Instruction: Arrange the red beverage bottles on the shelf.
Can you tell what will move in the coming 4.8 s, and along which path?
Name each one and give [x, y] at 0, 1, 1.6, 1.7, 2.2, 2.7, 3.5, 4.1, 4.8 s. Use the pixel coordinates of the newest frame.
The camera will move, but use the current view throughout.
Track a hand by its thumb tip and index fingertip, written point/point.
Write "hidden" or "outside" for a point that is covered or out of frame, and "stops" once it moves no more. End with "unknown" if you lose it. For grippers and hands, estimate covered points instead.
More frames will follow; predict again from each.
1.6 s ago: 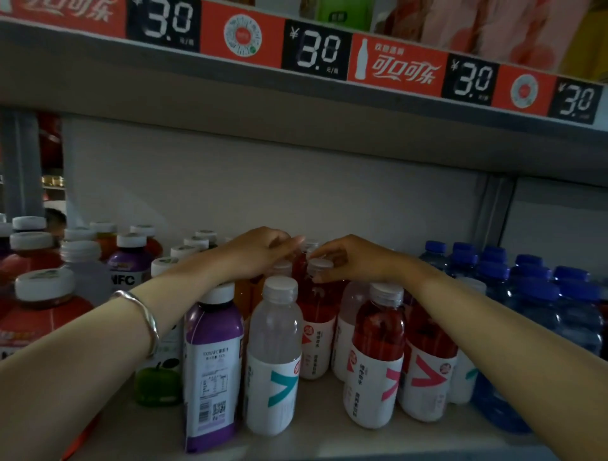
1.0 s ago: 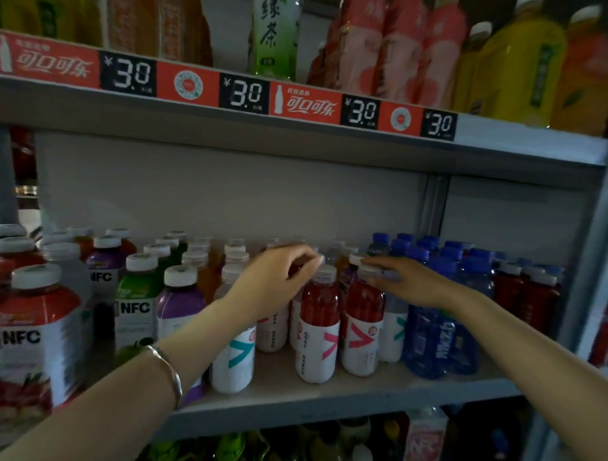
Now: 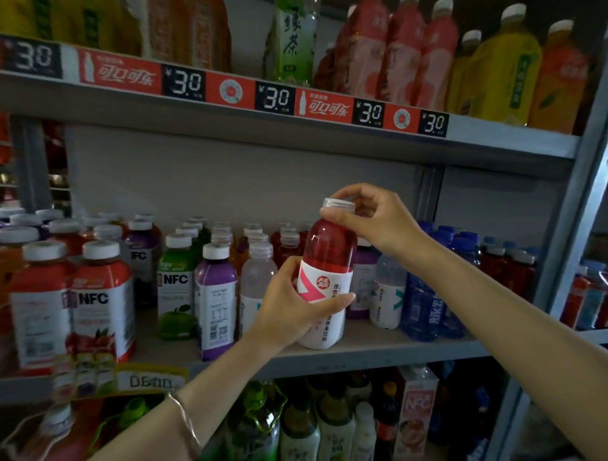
red vitamin water bottle: [326, 276] [297, 282] [292, 291] [293, 290] stops
purple NFC grape juice bottle: [216, 302] [216, 302] [216, 302] [216, 302] [216, 302] [216, 302] [216, 302] [212, 304] [197, 304]
left hand: [355, 303]/[323, 267] [304, 264]/[293, 221] [299, 267]/[295, 238] [303, 269]/[293, 238] [299, 290]/[290, 249] [310, 277]/[295, 231] [217, 254]/[210, 234] [219, 288]/[211, 238] [207, 302]/[204, 262]
right hand: [322, 211]/[329, 197] [291, 245]/[294, 227] [304, 252]/[303, 226] [320, 252]/[333, 213] [314, 313]/[331, 264] [312, 311]/[332, 262] [254, 260]/[275, 214] [230, 274]/[241, 235] [193, 268]/[211, 249]

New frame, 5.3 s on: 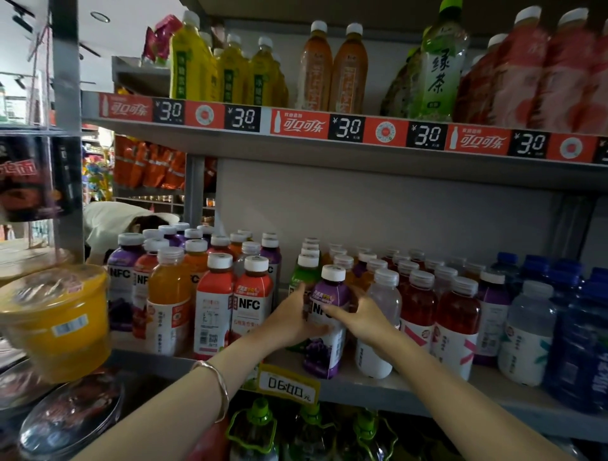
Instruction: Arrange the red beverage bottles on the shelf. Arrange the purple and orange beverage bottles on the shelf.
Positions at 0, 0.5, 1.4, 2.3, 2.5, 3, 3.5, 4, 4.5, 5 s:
red NFC pomegranate juice bottle: [219, 247] [219, 247] [219, 247] [219, 247] [219, 247] [219, 247] [222, 267] [223, 226] [265, 198] [262, 254]
left hand: [335, 326]/[330, 287] [317, 311]/[307, 277] [201, 244]/[203, 234] [243, 289]/[242, 256] [241, 284]/[240, 257] [181, 225]/[183, 225] [200, 225]/[193, 238] [201, 214]/[197, 219] [256, 228]/[230, 195] [277, 290]/[259, 249]
right hand: [321, 304]/[333, 282] [317, 294]/[330, 266] [236, 266]/[241, 250] [253, 260]/[251, 249] [249, 261]/[249, 250] [212, 231]/[219, 225] [209, 240]/[219, 244] [231, 193]/[241, 189] [307, 171]/[306, 180] [279, 207]/[285, 189]

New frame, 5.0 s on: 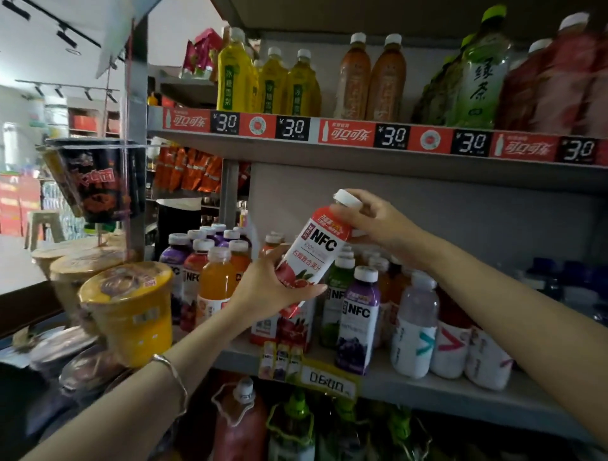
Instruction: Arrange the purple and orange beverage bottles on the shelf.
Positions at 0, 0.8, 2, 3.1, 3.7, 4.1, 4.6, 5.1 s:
red NFC pomegranate juice bottle: [312, 255] [318, 301] [325, 313] [319, 312] stops
orange NFC juice bottle: [238, 266] [238, 266] [238, 266] [238, 266] [240, 271] [254, 272] [255, 275] [259, 276]
left hand: [326, 289]/[306, 250] [312, 305]/[290, 267] [312, 321]/[270, 261] [232, 239]/[226, 239] [231, 240]/[222, 234] [231, 239]/[222, 235] [230, 241]/[221, 236] [251, 285]/[224, 256]
right hand: [330, 211]/[332, 194] [315, 291]/[321, 243] [324, 302]/[322, 253] [238, 242]/[243, 235] [239, 244]/[243, 242] [258, 242]/[263, 236] [256, 242]/[262, 237] [250, 237]/[249, 231]

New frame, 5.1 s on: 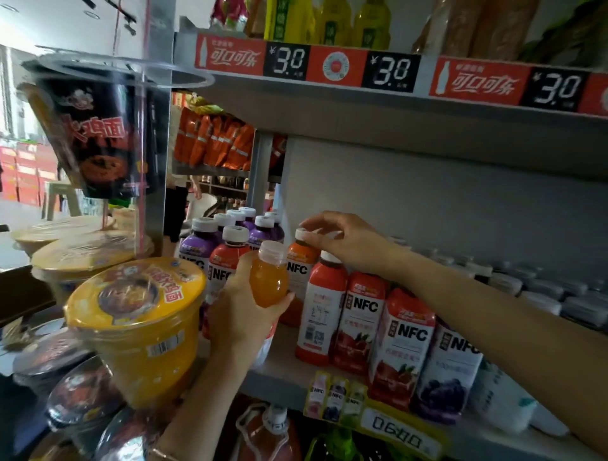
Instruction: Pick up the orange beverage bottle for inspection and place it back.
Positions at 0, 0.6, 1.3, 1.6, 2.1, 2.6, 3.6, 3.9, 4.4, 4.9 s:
purple NFC grape juice bottle: [449, 366] [449, 366] [449, 366] [449, 366] [466, 361] [450, 267] [390, 294] [395, 295] [372, 294] [360, 303]
orange vitamin water bottle: [261, 302] [465, 331] outside outside [572, 365] [539, 372] [498, 372] [487, 363] [472, 349] [472, 349]
left hand: [298, 293]/[263, 252] [489, 278]/[437, 232] outside [519, 305]/[469, 262] [510, 361]/[478, 283] [461, 234]/[434, 179] [414, 258]/[386, 199] [415, 259]/[393, 203] [398, 265]/[371, 204] [400, 244]/[351, 189]
right hand: [302, 229]/[298, 221] [475, 392]/[440, 340] outside/[588, 396] [592, 395]/[593, 354] [528, 380]/[547, 344] [485, 374]/[521, 350] [460, 327]/[515, 279] [453, 326]/[476, 281] [443, 284]/[470, 242] [352, 313]/[345, 285]

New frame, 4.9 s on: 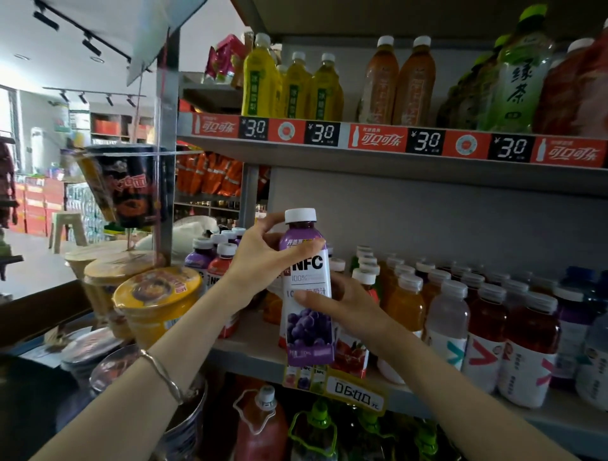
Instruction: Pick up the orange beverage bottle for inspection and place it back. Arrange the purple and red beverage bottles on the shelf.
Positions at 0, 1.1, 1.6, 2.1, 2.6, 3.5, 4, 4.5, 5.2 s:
purple NFC grape juice bottle: [306, 288] [214, 280] [230, 297] [230, 293] [229, 298] [236, 287] [241, 278] stops
red NFC pomegranate juice bottle: [223, 283] [223, 283] [223, 283] [242, 280] [259, 276] [275, 295] [283, 296] [300, 298] [322, 317]
left hand: [320, 247]/[298, 213] [177, 193]/[207, 203] [189, 190]/[213, 201] [242, 243]/[244, 244] [237, 269]/[240, 249] [245, 256]/[239, 249] [245, 253]/[245, 247] [285, 254]/[273, 255] [333, 300]/[321, 279]
right hand: [295, 292]/[296, 277] [199, 297]/[218, 276] [219, 308]/[241, 282] [241, 216]/[227, 232] [250, 260]/[251, 250] [267, 249]/[266, 226] [281, 254]/[281, 223] [301, 254]/[305, 227] [317, 278]/[315, 253]

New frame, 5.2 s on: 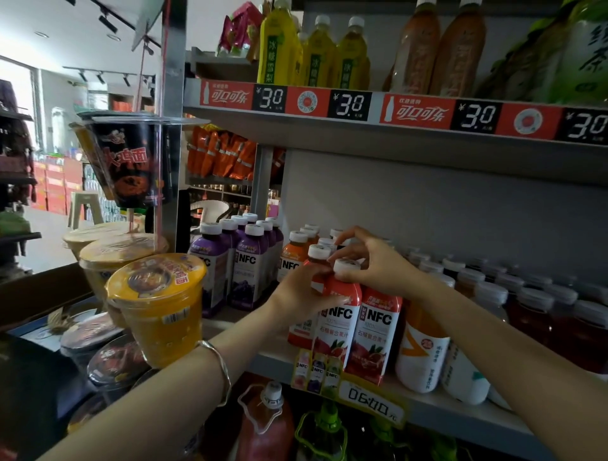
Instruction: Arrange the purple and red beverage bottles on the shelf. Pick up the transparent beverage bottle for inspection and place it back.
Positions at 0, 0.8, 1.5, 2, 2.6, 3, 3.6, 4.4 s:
clear bottle with teal and white label: hidden hidden hidden [327, 247] [342, 234] [391, 210] [561, 279] outside
left hand: [351, 298]/[338, 273] [320, 238]/[330, 236] [317, 240]/[317, 234] [309, 252]/[321, 259] [303, 225]/[324, 236] [337, 204]/[337, 209] [575, 336]/[525, 295] [591, 313]/[583, 297]
right hand: [334, 273]/[333, 245] [349, 256]/[346, 248] [348, 253]/[346, 250] [323, 238]/[327, 238] [352, 203]/[359, 206] [444, 179]/[437, 188] [607, 247]/[565, 222] outside

